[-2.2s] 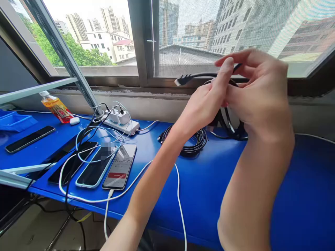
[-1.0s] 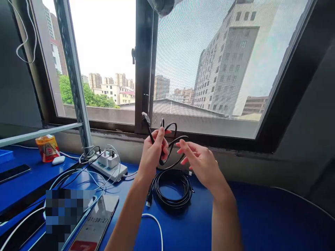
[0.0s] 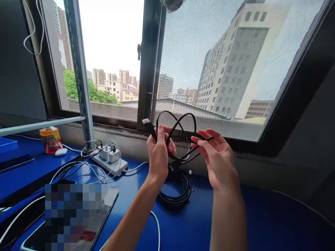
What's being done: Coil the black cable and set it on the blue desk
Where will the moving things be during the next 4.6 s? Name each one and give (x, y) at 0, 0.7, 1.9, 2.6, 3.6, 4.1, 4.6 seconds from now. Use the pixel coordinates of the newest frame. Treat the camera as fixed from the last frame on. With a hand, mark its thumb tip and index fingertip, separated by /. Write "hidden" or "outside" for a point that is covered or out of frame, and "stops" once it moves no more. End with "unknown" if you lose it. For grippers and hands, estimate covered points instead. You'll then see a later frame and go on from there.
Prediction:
black HDMI cable: (178, 139) (185, 143) (175, 151) (171, 183) (163, 168) (179, 174) (194, 167)
left hand: (160, 123)/(169, 131) (154, 116)/(158, 130) (143, 121)/(143, 144) (149, 126)/(153, 129) (165, 119)/(170, 128) (171, 132)/(173, 131) (180, 163)/(172, 164)
right hand: (197, 138)/(204, 132) (246, 150)/(257, 139) (260, 140)/(253, 135) (245, 132)/(240, 126) (166, 148)/(173, 135) (189, 134)/(185, 140) (228, 135)/(216, 139)

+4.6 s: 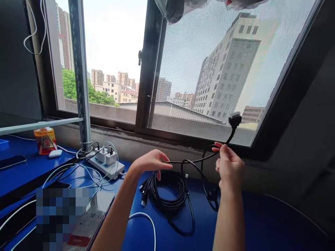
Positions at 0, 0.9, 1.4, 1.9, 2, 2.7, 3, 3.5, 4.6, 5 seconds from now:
black HDMI cable: (191, 171) (183, 154) (183, 152) (174, 151) (175, 150) (168, 157) (164, 158) (167, 154) (198, 152) (178, 156)
left hand: (178, 167)/(170, 167) (162, 120)/(159, 136) (134, 113)/(145, 123) (107, 122)/(121, 122) (107, 121)/(120, 121) (131, 111)/(139, 130) (150, 117)/(156, 130) (134, 116)/(137, 124) (177, 137)/(170, 152) (168, 127)/(153, 150)
right hand: (223, 140)/(212, 144) (207, 144)/(199, 152) (234, 145)/(226, 145) (275, 147)/(258, 140) (292, 147)/(273, 140) (194, 141)/(186, 137) (175, 139)/(167, 132) (201, 133)/(192, 140) (211, 149)/(240, 119) (187, 153)/(197, 127)

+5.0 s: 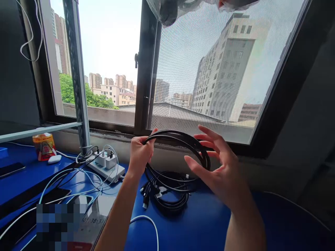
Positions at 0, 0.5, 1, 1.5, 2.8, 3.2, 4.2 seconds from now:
black HDMI cable: (177, 157) (194, 162) (217, 146) (200, 145) (186, 150) (187, 151) (181, 158)
left hand: (165, 129)/(151, 153) (179, 139)/(171, 157) (193, 153)/(192, 170) (198, 158)/(210, 182) (171, 137)/(171, 138) (179, 139)/(175, 146) (164, 133)/(166, 130)
right hand: (185, 154)/(194, 128) (203, 143)/(216, 126) (240, 140)/(256, 140) (217, 141)/(230, 144) (197, 140)/(205, 127) (202, 138)/(208, 135) (192, 137)/(192, 138)

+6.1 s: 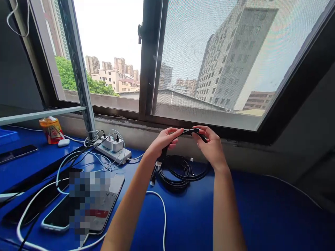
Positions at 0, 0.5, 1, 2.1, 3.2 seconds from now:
black HDMI cable: (186, 155) (177, 160) (177, 167) stops
left hand: (183, 130)/(180, 134) (174, 142)/(174, 144) (170, 154)/(167, 153) (161, 156)/(158, 155) (163, 158)/(160, 157)
right hand: (190, 131)/(191, 129) (178, 140)/(183, 141) (178, 153)/(179, 152) (188, 154)/(188, 155) (188, 154)/(189, 157)

